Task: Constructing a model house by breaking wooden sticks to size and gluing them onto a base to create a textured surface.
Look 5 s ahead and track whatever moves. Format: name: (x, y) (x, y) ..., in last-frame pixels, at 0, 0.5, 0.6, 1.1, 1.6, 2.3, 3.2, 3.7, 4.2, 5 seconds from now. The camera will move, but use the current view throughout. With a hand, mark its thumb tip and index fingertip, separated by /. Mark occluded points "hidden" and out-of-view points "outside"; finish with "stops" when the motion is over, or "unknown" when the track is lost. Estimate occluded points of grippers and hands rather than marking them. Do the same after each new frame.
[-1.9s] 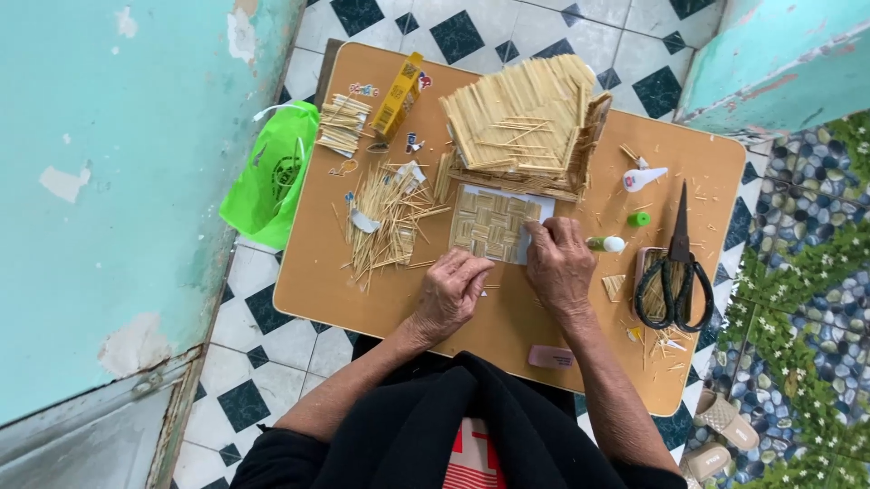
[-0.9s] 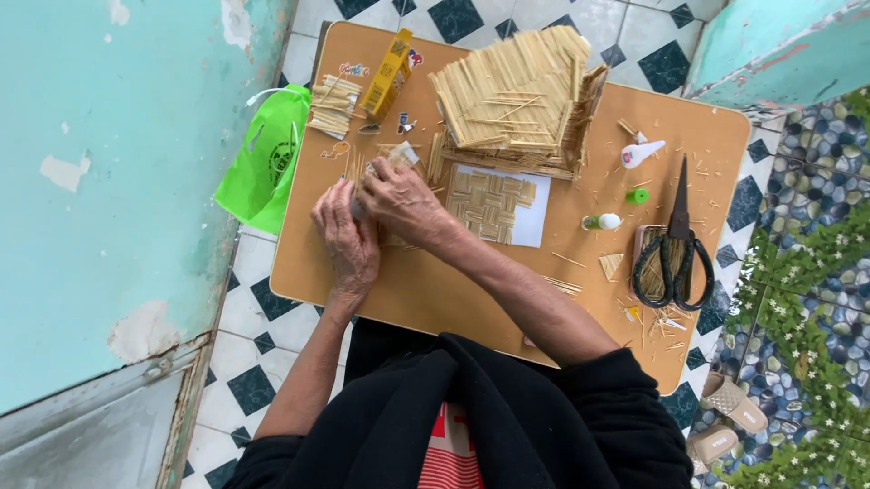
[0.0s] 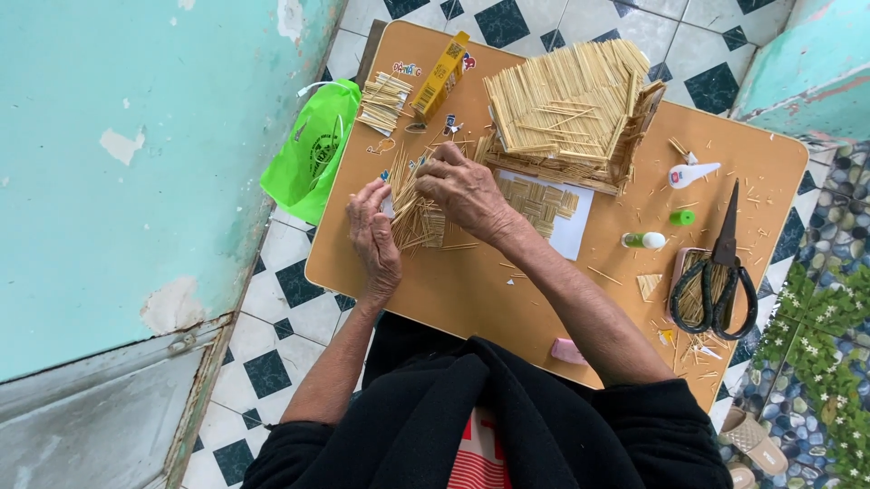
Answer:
small bundle of wooden sticks: hidden (406, 198) (404, 195) (419, 186) (434, 205) (494, 284) (497, 288) (502, 290) (502, 289) (520, 257)
left hand: (377, 218)/(390, 185) (405, 211)/(406, 185) (412, 202)/(407, 182) (421, 191)/(422, 182) (441, 206)/(445, 194) (499, 283)/(503, 277) (499, 286)/(500, 287) (509, 288)/(509, 282) (504, 285)/(504, 285) (531, 258)/(527, 256)
right hand: (421, 187)/(427, 193) (417, 188)/(415, 189) (415, 189)/(414, 192) (429, 179)/(428, 181) (444, 211)/(447, 214) (499, 280)/(493, 278) (499, 290)/(494, 279) (500, 290)/(497, 286) (502, 290)/(495, 284) (513, 279)/(509, 277)

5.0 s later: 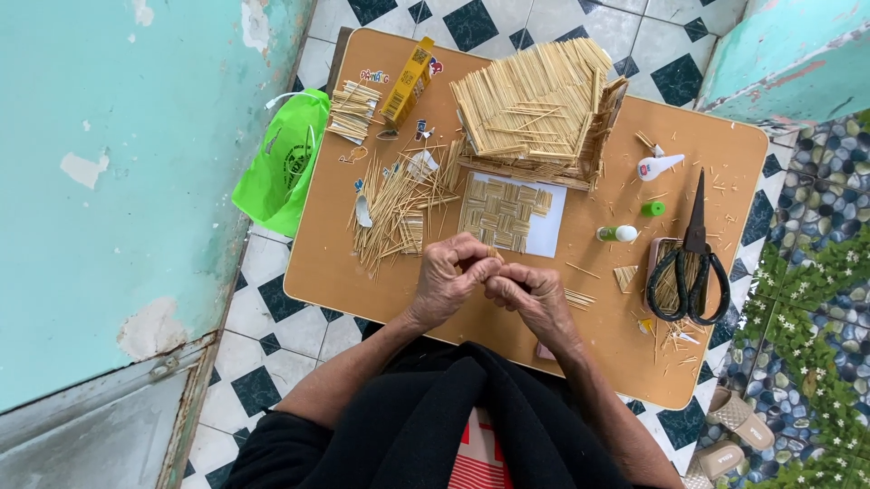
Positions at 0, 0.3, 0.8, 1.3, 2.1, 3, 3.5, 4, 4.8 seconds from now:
small bundle of wooden sticks: (495, 258) (501, 256) (512, 259) (514, 260) (546, 271) (596, 287) (587, 287) (591, 286) (565, 267)
few thin wooden sticks: hidden hidden hidden hidden (502, 272) (475, 268) (463, 263) stops
left hand: (504, 259)/(500, 258) (509, 258)/(506, 261) (519, 268)/(513, 281) (516, 270)/(517, 277) (493, 275)/(490, 279) (454, 269)/(458, 274) (456, 271)/(452, 260) (529, 278)/(527, 278) (564, 278)/(568, 272)
right hand: (489, 280)/(486, 279) (497, 276)/(488, 278) (512, 258)/(516, 256) (519, 256)/(519, 258) (561, 251)/(558, 256) (597, 278)/(599, 284) (595, 279)/(597, 283) (592, 278)/(597, 281) (563, 266)/(568, 264)

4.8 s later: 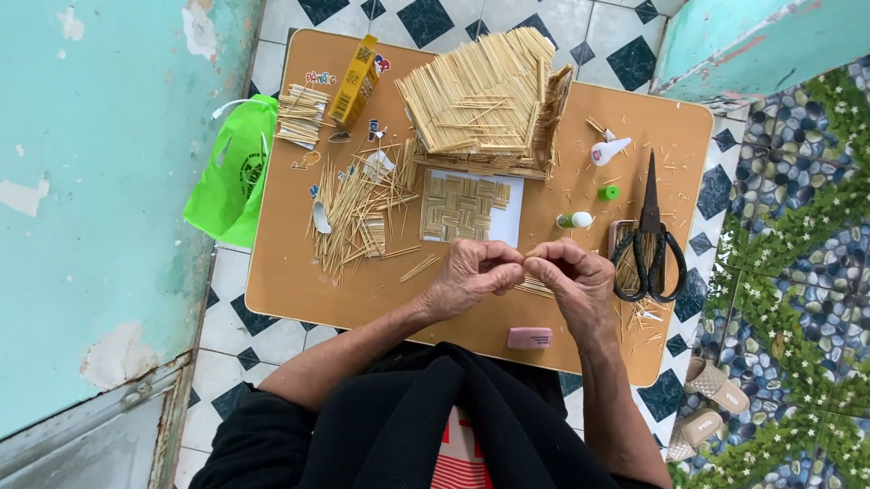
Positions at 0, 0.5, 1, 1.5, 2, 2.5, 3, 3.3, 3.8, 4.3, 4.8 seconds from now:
large black scissors: (650, 228) (650, 228) (650, 228) (650, 228) (650, 228) (650, 228) (653, 227) (718, 254) (685, 334) (634, 347) (619, 331)
small bundle of wooden sticks: (523, 259) (519, 251) (515, 260) (517, 258) (518, 256) (532, 227) (576, 181) (584, 213) (582, 270) (596, 280) (598, 294)
left hand: (524, 270)/(527, 264) (517, 269)/(520, 264) (520, 273)/(521, 269) (517, 271)/(519, 267) (520, 274)/(521, 271) (529, 240)/(531, 243) (569, 199)/(569, 200) (570, 225)/(577, 233) (566, 281)/(576, 282) (589, 287)/(593, 288) (583, 304)/(591, 298)
right hand: (521, 259)/(526, 256) (521, 252)/(524, 233) (515, 262)/(521, 256) (517, 259)/(523, 258) (519, 255)/(524, 254) (639, 271)/(668, 255) (646, 277)/(677, 239) (675, 296)/(695, 264) (667, 369)/(652, 317) (624, 372)/(621, 332) (595, 366)/(613, 321)

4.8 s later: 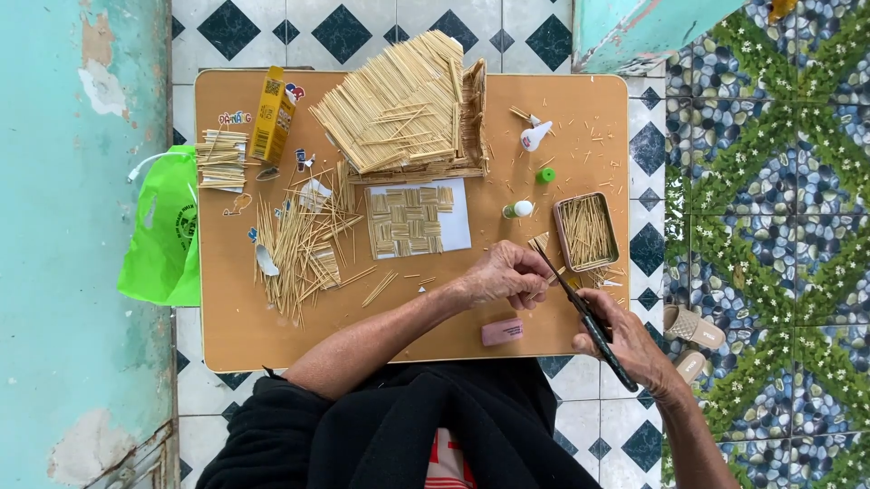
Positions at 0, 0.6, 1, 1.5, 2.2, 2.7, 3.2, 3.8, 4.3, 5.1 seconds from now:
large black scissors: (580, 308) (581, 308) (589, 305) (591, 300) (591, 307) (607, 309) (617, 295) (553, 305) (565, 315) (561, 310)
small bundle of wooden sticks: (556, 276) (557, 277) (561, 275) (559, 276) (560, 280) (557, 283) (571, 287) (538, 275) (512, 265) (534, 269)
left hand: (544, 289)/(550, 280) (548, 288)/(554, 281) (551, 281)/(558, 275) (549, 281)/(558, 276) (551, 286)/(559, 283) (554, 295)/(557, 291) (566, 290)/(570, 288) (540, 330)/(542, 331) (507, 276)/(506, 267) (526, 284)/(526, 275)
right hand: (568, 345)/(577, 297) (562, 332)/(574, 300) (568, 327)/(571, 300) (565, 324)/(567, 302) (576, 332)/(582, 327) (593, 330)/(585, 315) (557, 304)/(588, 278) (553, 335)/(545, 303) (545, 353)/(552, 304) (541, 341)/(548, 298)

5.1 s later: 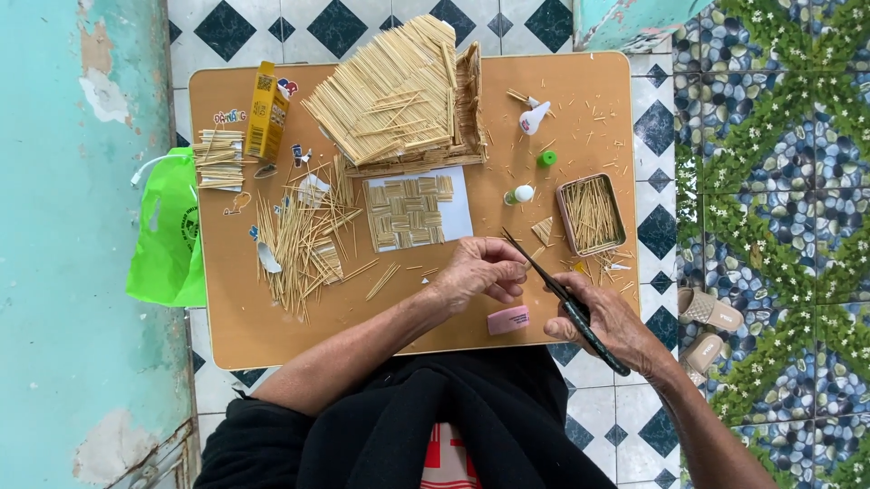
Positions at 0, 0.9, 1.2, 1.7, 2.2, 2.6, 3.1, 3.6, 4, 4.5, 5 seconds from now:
large black scissors: (560, 295) (600, 261) (588, 283) (583, 271) (537, 190) (583, 208) (544, 263) (531, 261) (528, 267) (534, 284) (536, 285)
small bundle of wooden sticks: (534, 255) (549, 281) (557, 286) (548, 282) (502, 222) (491, 205) (498, 203) (497, 217) (499, 225) (494, 243) (499, 255)
left hand: (527, 270)/(527, 261) (541, 283)/(546, 276) (545, 282)/(560, 273) (515, 268)/(529, 265) (496, 236)/(499, 232) (483, 220)/(487, 216) (486, 219)/(489, 216) (489, 231)/(489, 231) (491, 238)/(491, 236) (486, 255)/(488, 251) (491, 267)/(494, 261)
right hand: (545, 328)/(550, 284) (553, 279)/(578, 249) (564, 284)/(585, 265) (550, 280)/(570, 253) (499, 229)/(513, 188) (559, 239)/(549, 197) (526, 305)/(530, 253) (518, 301)/(520, 253) (514, 305)/(520, 259) (517, 320)/(522, 272) (517, 319)/(519, 276)

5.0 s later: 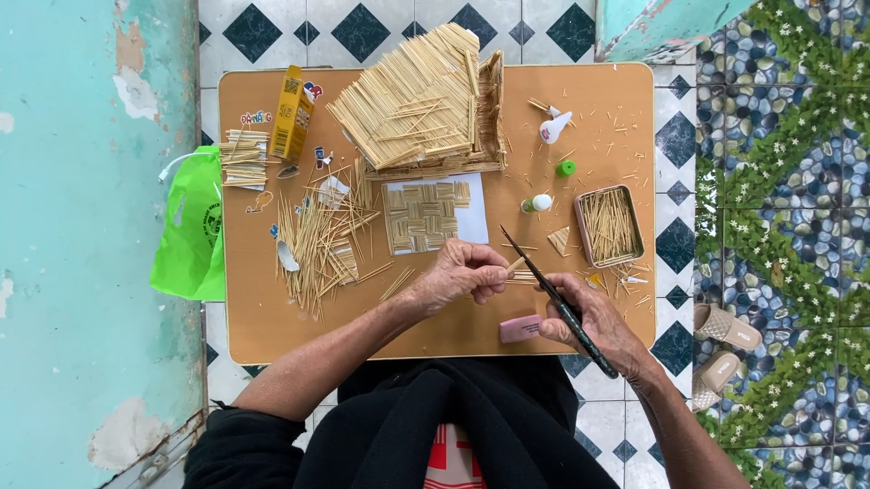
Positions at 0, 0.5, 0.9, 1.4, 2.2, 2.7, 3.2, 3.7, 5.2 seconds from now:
large black scissors: (553, 295) (561, 303) (569, 324) (570, 331) (533, 303) (534, 302) (531, 304) (525, 309) (473, 335)
small bundle of wooden sticks: (517, 264) (527, 277) (537, 294) (524, 284) (503, 263) (502, 260) (500, 264) (496, 272) (437, 299)
left hand: (508, 275)/(511, 269) (520, 284)/(524, 280) (531, 301)/(529, 305) (517, 290)/(520, 291) (500, 272)/(498, 273) (494, 270)/(495, 269) (497, 275)/(495, 274) (491, 285)/(493, 281) (433, 311)/(432, 310)
right hand: (533, 329)/(535, 285) (541, 324)/(542, 293) (559, 344)/(555, 333) (556, 354)/(560, 330) (514, 331)/(532, 299) (517, 323)/(532, 306) (514, 328)/(531, 309) (512, 334)/(526, 317) (464, 362)/(468, 348)

